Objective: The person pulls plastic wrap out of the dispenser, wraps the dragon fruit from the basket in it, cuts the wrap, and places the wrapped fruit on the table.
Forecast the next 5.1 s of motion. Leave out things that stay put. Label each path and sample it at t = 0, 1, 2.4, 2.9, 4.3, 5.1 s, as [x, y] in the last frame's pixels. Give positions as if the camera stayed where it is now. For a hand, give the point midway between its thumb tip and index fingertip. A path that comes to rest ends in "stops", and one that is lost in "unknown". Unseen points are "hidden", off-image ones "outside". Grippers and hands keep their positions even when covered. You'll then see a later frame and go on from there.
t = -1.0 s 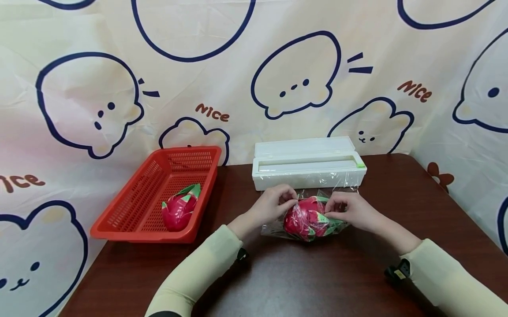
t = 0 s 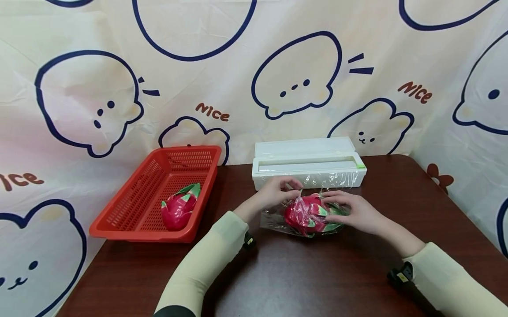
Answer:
pink dragon fruit: [310, 215] [310, 210] [310, 199] stops
clear plastic wrap sheet: [308, 210] [308, 206] [310, 199] stops
left hand: [296, 191] [292, 196] [294, 189] [294, 188] [271, 212] [274, 211]
right hand: [317, 210] [315, 201] [315, 182] [311, 189] stops

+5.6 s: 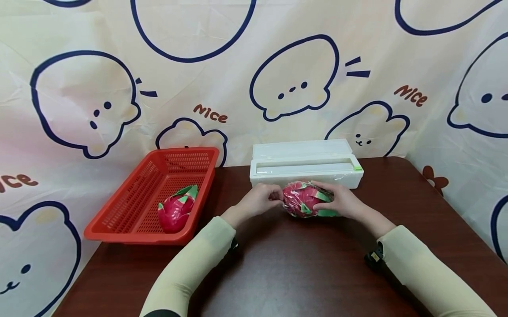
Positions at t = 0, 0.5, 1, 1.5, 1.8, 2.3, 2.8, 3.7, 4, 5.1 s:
clear plastic wrap sheet: [306, 199] [307, 199] [307, 199] [308, 199] [315, 198] stops
left hand: [277, 202] [278, 197] [294, 192] [299, 196] [300, 196] [299, 196] [300, 196] [302, 195] [302, 191] [315, 155]
right hand: [307, 194] [307, 194] [306, 195] [309, 194] [325, 189] [350, 207] [351, 204] [351, 181] [352, 167] [346, 168]

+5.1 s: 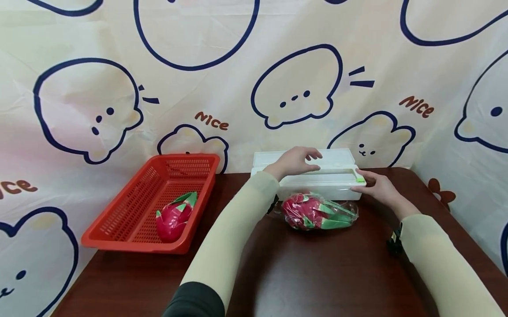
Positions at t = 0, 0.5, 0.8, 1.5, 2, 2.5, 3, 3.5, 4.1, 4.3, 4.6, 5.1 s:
green slide cutter: [360, 180] [360, 180] [360, 180] [360, 180] [362, 178] [359, 178] [357, 178] [357, 179] [342, 180] [339, 179] [330, 180] [317, 180]
left hand: [316, 164] [332, 168] [343, 172] [350, 174] [357, 176] [353, 179] [351, 179] [351, 179] [335, 180] [332, 180] [322, 180] [312, 181]

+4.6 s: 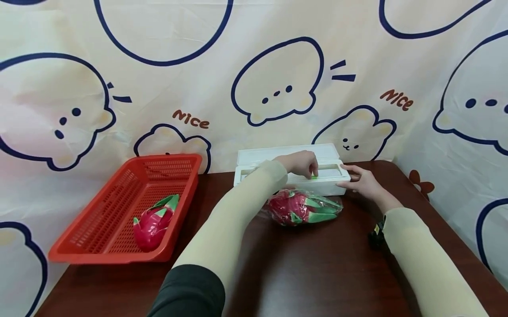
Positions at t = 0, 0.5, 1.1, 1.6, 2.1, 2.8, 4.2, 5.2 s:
green slide cutter: [314, 177] [302, 177] [295, 178] [287, 178] [269, 180] [258, 181] [238, 183] [237, 184]
left hand: [307, 177] [297, 179] [290, 179] [282, 181] [264, 182] [254, 183] [233, 183] [247, 187]

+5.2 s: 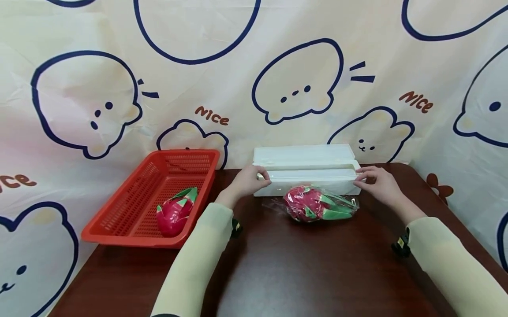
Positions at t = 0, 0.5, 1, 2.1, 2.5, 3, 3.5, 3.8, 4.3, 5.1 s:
left hand: [264, 183] [279, 191] [290, 198] [286, 195] [289, 196] [271, 205] [279, 198] [280, 201] [278, 200] [292, 200]
right hand: [349, 182] [342, 186] [325, 196] [327, 196] [327, 196] [348, 207] [345, 206] [345, 205] [343, 205] [324, 204]

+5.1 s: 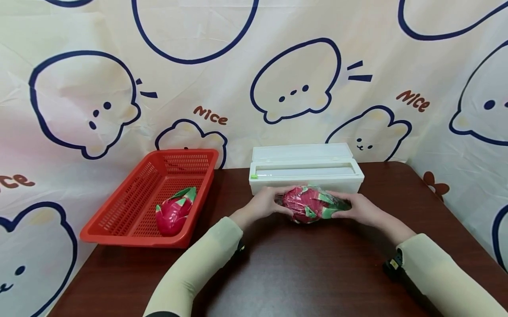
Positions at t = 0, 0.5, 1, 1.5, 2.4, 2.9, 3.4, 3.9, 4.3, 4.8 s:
clear plastic wrap sheet: [311, 203] [311, 210] [307, 209] [310, 208] [309, 209] [308, 210] [307, 207] [301, 205] stops
left hand: [292, 199] [289, 202] [279, 206] [279, 203] [295, 203] [295, 204] [291, 197] [265, 205] [259, 212] [258, 215]
right hand: [323, 203] [323, 209] [322, 207] [323, 207] [321, 206] [318, 204] [318, 195] [304, 200] [300, 203] [306, 204]

